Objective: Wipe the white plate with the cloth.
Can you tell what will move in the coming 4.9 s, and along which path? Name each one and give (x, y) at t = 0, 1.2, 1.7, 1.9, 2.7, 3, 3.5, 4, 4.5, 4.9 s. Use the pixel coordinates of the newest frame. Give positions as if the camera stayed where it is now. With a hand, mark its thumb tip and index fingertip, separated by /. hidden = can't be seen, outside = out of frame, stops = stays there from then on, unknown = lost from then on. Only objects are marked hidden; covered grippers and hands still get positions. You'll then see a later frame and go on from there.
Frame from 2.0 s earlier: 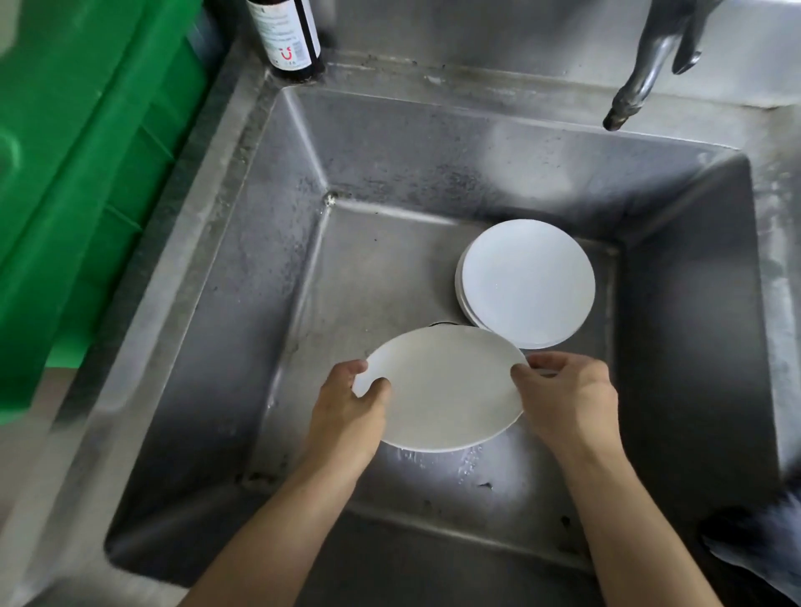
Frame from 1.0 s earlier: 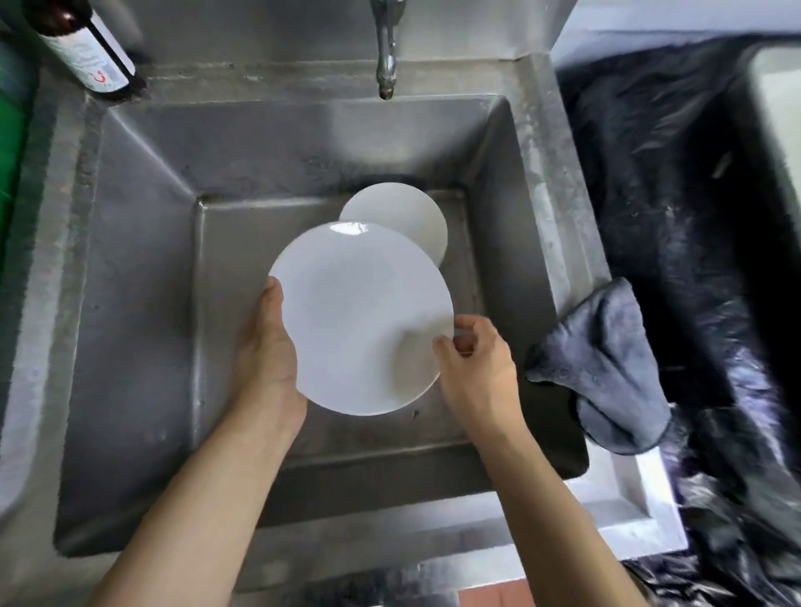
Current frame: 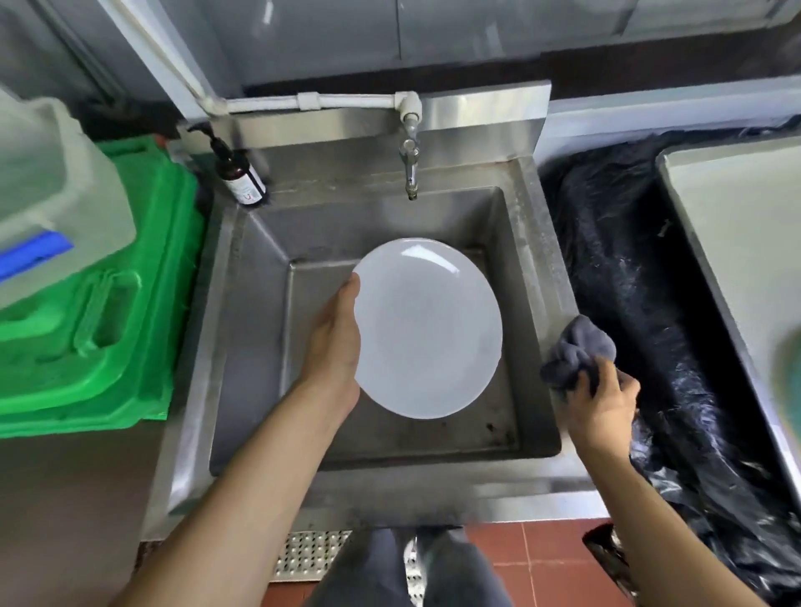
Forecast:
white plate: (423, 328) (370, 279) (345, 242) (338, 253) (351, 223) (341, 226) (372, 241) (355, 261) (337, 248) (311, 235)
dark gray cloth: (579, 354) (389, 234) (364, 235) (370, 246) (362, 238) (420, 282) (381, 179) (370, 195) (354, 209) (338, 210)
left hand: (353, 273)/(373, 282) (299, 214)/(325, 226) (266, 189)/(297, 197) (255, 202)/(282, 210) (261, 173)/(295, 181) (248, 164)/(270, 167) (282, 181)/(313, 174) (258, 199)/(294, 202) (232, 188)/(269, 200) (210, 173)/(239, 183)
right hand: (580, 377)/(589, 358) (331, 261)/(340, 196) (298, 269)/(301, 203) (322, 268)/(327, 211) (303, 274)/(300, 208) (375, 311)/(384, 258) (317, 209)/(330, 144) (316, 228)/(320, 166) (286, 253)/(287, 192) (268, 245)/(269, 187)

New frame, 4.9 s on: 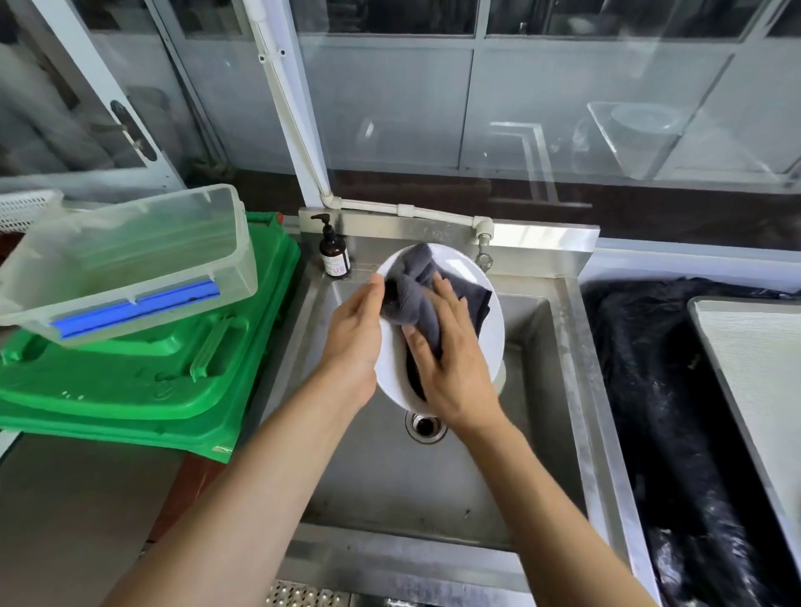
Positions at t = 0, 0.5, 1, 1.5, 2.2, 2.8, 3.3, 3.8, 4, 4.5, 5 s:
white plate: (437, 329) (436, 335) (403, 312) (425, 318) (447, 326) (461, 337) (461, 354) (441, 327) (444, 322) (440, 331) (431, 313)
dark gray cloth: (429, 303) (424, 307) (455, 352) (430, 365) (525, 368) (545, 350) (457, 297) (431, 371) (477, 372) (461, 309) (423, 341)
left hand: (379, 276)/(397, 286) (373, 283)/(400, 290) (337, 263)/(357, 272) (349, 280)/(368, 292) (372, 298)/(393, 304) (409, 289)/(422, 286) (420, 306)/(438, 303) (387, 276)/(410, 312) (377, 276)/(399, 287) (384, 273)/(392, 276) (372, 268)/(382, 273)
right hand: (405, 331)/(412, 291) (402, 332)/(405, 292) (442, 377)/(448, 336) (431, 379)/(424, 345) (505, 342)/(498, 335) (544, 322)/(534, 316) (432, 315)/(438, 264) (406, 407)/(408, 353) (452, 389)/(467, 338) (438, 338)/(447, 276) (397, 380)/(403, 318)

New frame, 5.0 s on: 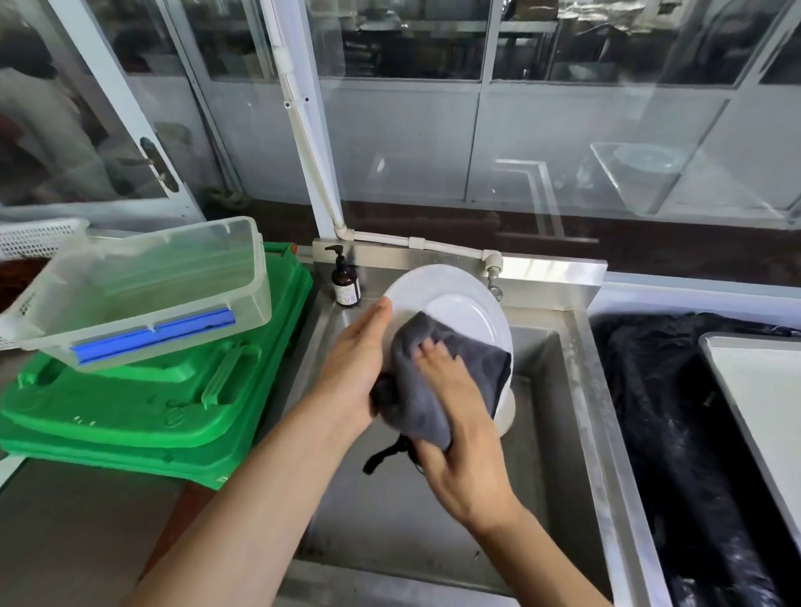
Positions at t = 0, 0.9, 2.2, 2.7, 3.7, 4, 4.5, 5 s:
white plate: (446, 347) (442, 376) (462, 386) (447, 373) (428, 399) (433, 393) (452, 373) (452, 385)
dark gray cloth: (438, 375) (500, 347) (523, 345) (431, 389) (473, 424) (466, 428) (535, 414) (545, 418)
left hand: (389, 302)/(397, 306) (390, 324)/(394, 321) (422, 326)/(441, 330) (403, 313)/(423, 345) (373, 350)/(390, 360) (374, 349)/(384, 358) (372, 344)/(368, 343) (370, 346)/(377, 342)
right hand: (412, 414)/(418, 352) (499, 336)/(490, 332) (516, 328)/(502, 329) (410, 424)/(408, 362) (467, 443)/(479, 392) (449, 448)/(462, 401) (510, 392)/(514, 395) (540, 401)/(549, 381)

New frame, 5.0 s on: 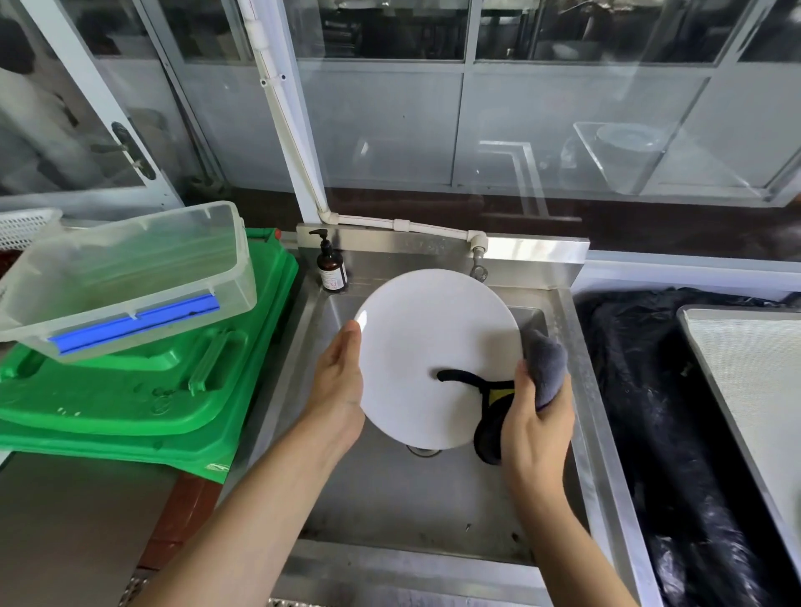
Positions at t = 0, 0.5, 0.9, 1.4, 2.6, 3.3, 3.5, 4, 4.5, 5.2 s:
white plate: (437, 359) (455, 383) (436, 371) (455, 397) (575, 440) (766, 458) outside outside outside outside
dark gray cloth: (528, 388) (451, 363) (435, 425) (537, 438) (604, 524) stops
left hand: (355, 324)/(362, 321) (383, 332)/(396, 336) (365, 335)/(372, 338) (401, 349)/(404, 352) (528, 378)/(534, 388) (694, 409)/(705, 411) (737, 410)/(742, 409) (779, 391)/(780, 388) (767, 391)/(782, 388) (794, 391)/(786, 381)
right hand: (522, 371)/(531, 352) (418, 395)/(420, 341) (411, 461)/(396, 417) (556, 469)/(555, 424) (668, 478)/(660, 462) outside outside outside outside outside

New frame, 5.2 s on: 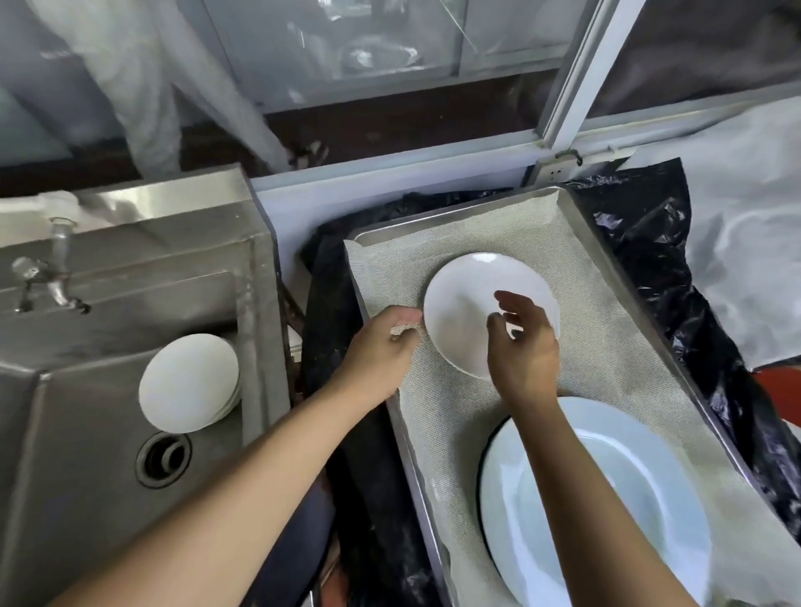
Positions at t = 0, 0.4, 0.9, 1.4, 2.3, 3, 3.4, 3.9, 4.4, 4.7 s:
white plate: (189, 383) (189, 383) (189, 383) (189, 383) (189, 382) (152, 405) (109, 465) (92, 482) (65, 474) (20, 477)
left hand: (415, 332)/(424, 314) (279, 372)/(298, 347) (56, 443)/(74, 420) (24, 466)/(38, 445) (137, 414)/(146, 391) (107, 444)/(88, 421) (69, 516)/(70, 504) (44, 523)/(48, 516) (9, 533)/(34, 492) outside
right hand: (494, 317)/(494, 296) (367, 339)/(362, 316) (164, 404)/(163, 380) (149, 424)/(149, 405) (235, 383)/(238, 367) (200, 403)/(207, 383) (129, 430)/(140, 421) (123, 456)/(124, 452) (127, 479)/(137, 460) (94, 494)/(115, 469)

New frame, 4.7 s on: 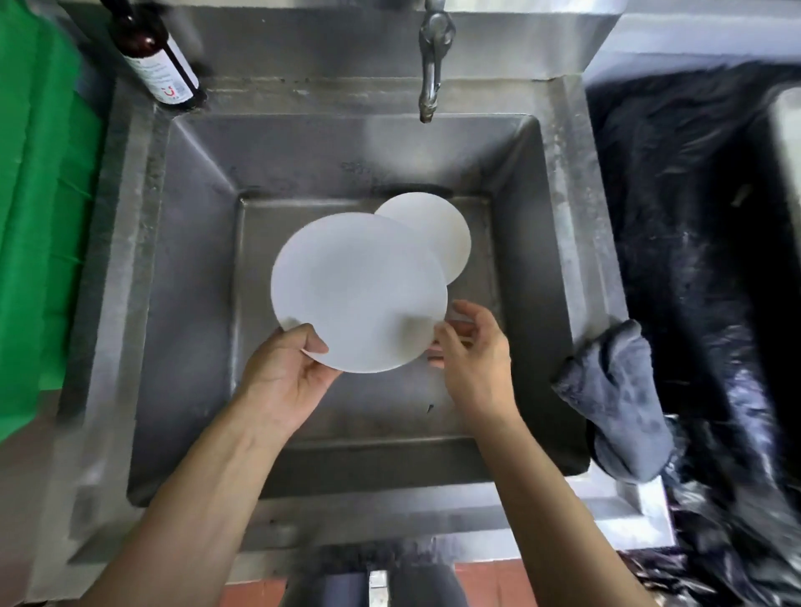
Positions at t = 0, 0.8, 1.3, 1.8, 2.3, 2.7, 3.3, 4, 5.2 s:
white plate: (359, 292) (403, 309) (420, 305) (418, 308) (391, 321) (395, 273) (339, 150) (434, 186) (408, 165)
dark gray cloth: (618, 400) (628, 364) (451, 215) (391, 204) (370, 168) (452, 71) (362, 173) (470, 21) (330, 88)
left hand: (326, 351)/(331, 302) (318, 384)/(357, 312) (329, 396)/(360, 322) (300, 402)/(342, 333) (292, 411)/(319, 335) (287, 379)/(319, 297) (256, 308)/(294, 186) (316, 344)/(335, 254) (293, 360)/(339, 237)
right hand: (445, 326)/(453, 306) (630, 414)/(650, 367) (483, 317)/(473, 204) (341, 279)/(352, 162) (350, 219)/(350, 104) (390, 145)/(402, 37) (326, 254)/(290, 134) (415, 56)/outside (288, 145)/outside

